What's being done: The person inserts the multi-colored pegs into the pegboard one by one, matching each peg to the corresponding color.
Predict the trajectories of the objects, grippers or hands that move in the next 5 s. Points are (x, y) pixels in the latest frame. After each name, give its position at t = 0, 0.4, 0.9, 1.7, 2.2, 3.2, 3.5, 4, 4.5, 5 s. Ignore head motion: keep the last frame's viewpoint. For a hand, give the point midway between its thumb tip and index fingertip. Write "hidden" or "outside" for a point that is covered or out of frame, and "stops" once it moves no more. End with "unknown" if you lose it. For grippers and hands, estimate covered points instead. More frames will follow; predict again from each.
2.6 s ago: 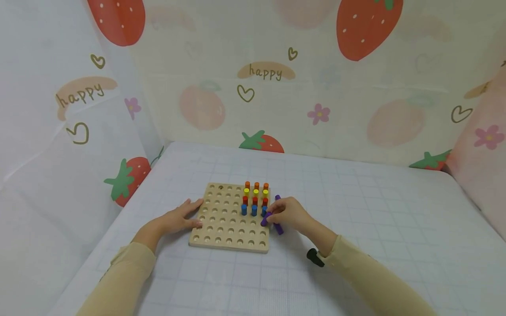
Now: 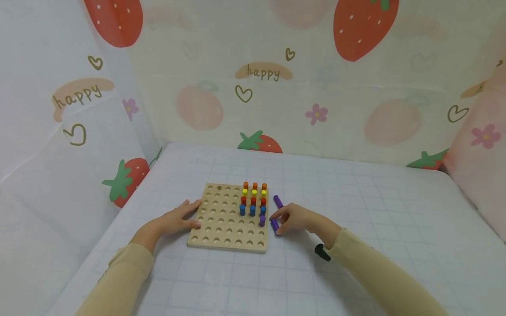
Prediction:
purple wooden peg: (275, 226) (278, 226) (279, 226) (270, 209) (261, 210) (255, 217) stops
right hand: (269, 221) (271, 222) (273, 218) (267, 202) (260, 203) (252, 211) (251, 210) (251, 211) (249, 210) (263, 199)

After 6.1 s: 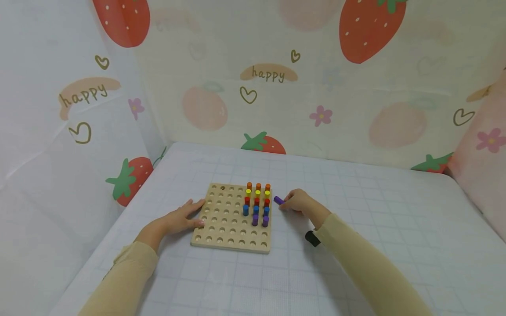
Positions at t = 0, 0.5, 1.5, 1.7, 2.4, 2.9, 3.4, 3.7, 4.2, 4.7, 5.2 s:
purple wooden peg: (280, 202) (286, 200) (281, 195) (278, 196) (266, 204) (259, 207) (254, 212) (251, 216) (249, 219) stops
right hand: (278, 202) (283, 201) (280, 189) (277, 188) (265, 194) (258, 201) (252, 205) (248, 208) (245, 211) stops

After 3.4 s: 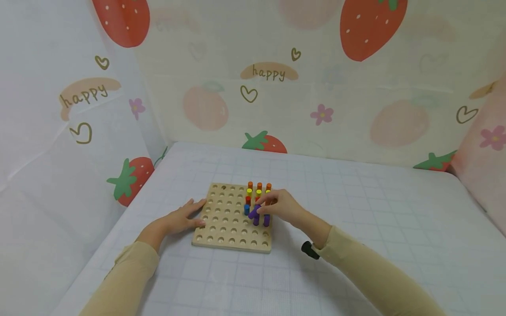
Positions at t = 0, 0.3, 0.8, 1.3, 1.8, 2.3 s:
purple wooden peg: (255, 212) (252, 215) (250, 219) stops
right hand: (253, 205) (249, 208) (246, 211) stops

